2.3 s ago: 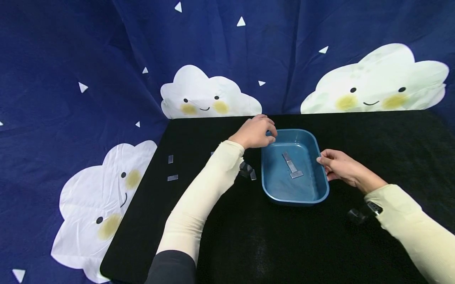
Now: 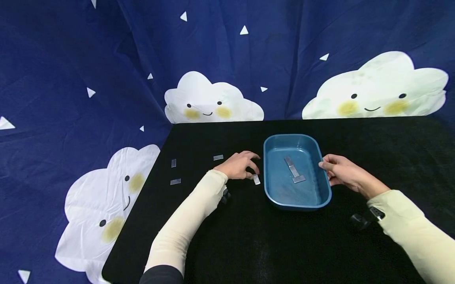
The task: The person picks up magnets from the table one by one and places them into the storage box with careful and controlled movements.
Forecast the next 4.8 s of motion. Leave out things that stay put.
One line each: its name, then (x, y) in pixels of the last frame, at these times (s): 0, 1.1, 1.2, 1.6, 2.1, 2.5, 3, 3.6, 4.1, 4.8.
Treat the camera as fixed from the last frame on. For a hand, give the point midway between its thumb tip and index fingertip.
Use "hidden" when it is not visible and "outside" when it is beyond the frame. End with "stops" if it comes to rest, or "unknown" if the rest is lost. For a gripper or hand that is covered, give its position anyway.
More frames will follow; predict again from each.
small silver rectangular magnet: (257, 179) (257, 176) (257, 176) (255, 171) (253, 164) (253, 159) (257, 152) (269, 147) (287, 150) (302, 152)
left hand: (258, 175) (255, 177) (254, 177) (253, 173) (251, 167) (251, 162) (254, 155) (267, 150) (283, 152) (297, 154)

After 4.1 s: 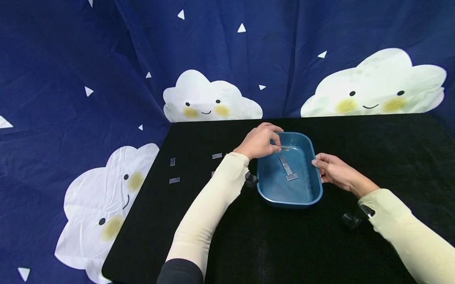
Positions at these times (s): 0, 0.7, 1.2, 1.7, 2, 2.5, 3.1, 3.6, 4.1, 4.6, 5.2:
small silver rectangular magnet: (285, 148) (300, 150) (301, 155) (300, 156) (300, 158) (300, 157) (300, 162) stops
left hand: (282, 150) (295, 152) (296, 157) (295, 159) (295, 160) (296, 160) (295, 164) (294, 163) (293, 150) (275, 135) (238, 128)

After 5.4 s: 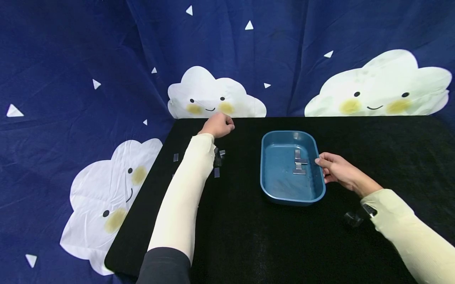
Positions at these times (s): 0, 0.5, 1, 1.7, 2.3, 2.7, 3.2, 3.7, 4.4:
small silver rectangular magnet: (223, 152) (223, 152) (223, 152) (220, 153) (220, 153) (220, 152) (221, 152) (229, 144) (246, 137)
left hand: (235, 127) (224, 136) (217, 147) (219, 153) (219, 154) (219, 155) (220, 156) (226, 149) (243, 142)

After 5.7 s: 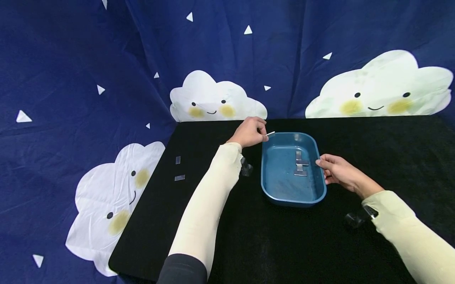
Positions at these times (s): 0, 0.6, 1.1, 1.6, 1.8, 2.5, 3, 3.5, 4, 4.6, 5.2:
small silver rectangular magnet: (270, 133) (284, 140) (292, 151) (290, 154) (290, 156) stops
left hand: (267, 139) (279, 143) (286, 153) (284, 154) (285, 155) (287, 156) (288, 156) (292, 153) (272, 131) (229, 135) (211, 142)

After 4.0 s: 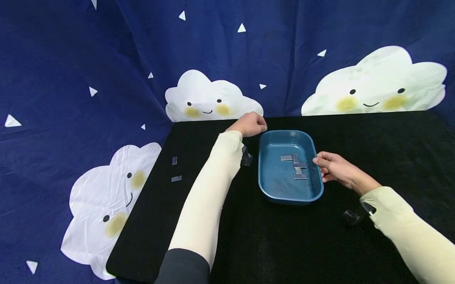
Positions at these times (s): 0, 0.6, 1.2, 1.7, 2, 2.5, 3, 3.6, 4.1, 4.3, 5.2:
small silver rectangular magnet: (215, 174) (215, 174) (215, 174) (215, 174) (215, 174) (215, 174) (216, 173) (220, 173) (219, 172) (219, 172) (221, 165)
left hand: (268, 130) (224, 134) (207, 142) (206, 147) (208, 154) (214, 170) (216, 175) (219, 172) (217, 175) (217, 175) (219, 170)

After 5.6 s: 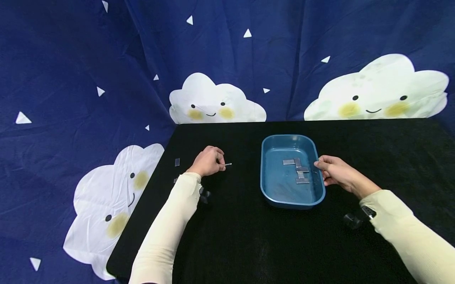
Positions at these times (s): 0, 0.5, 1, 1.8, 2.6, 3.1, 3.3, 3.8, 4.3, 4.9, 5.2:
small silver rectangular magnet: (227, 165) (240, 156) (255, 148) (294, 154) (291, 154) (291, 156) (289, 158) (290, 159) stops
left hand: (225, 169) (238, 160) (252, 152) (289, 157) (286, 156) (286, 155) (286, 154) stops

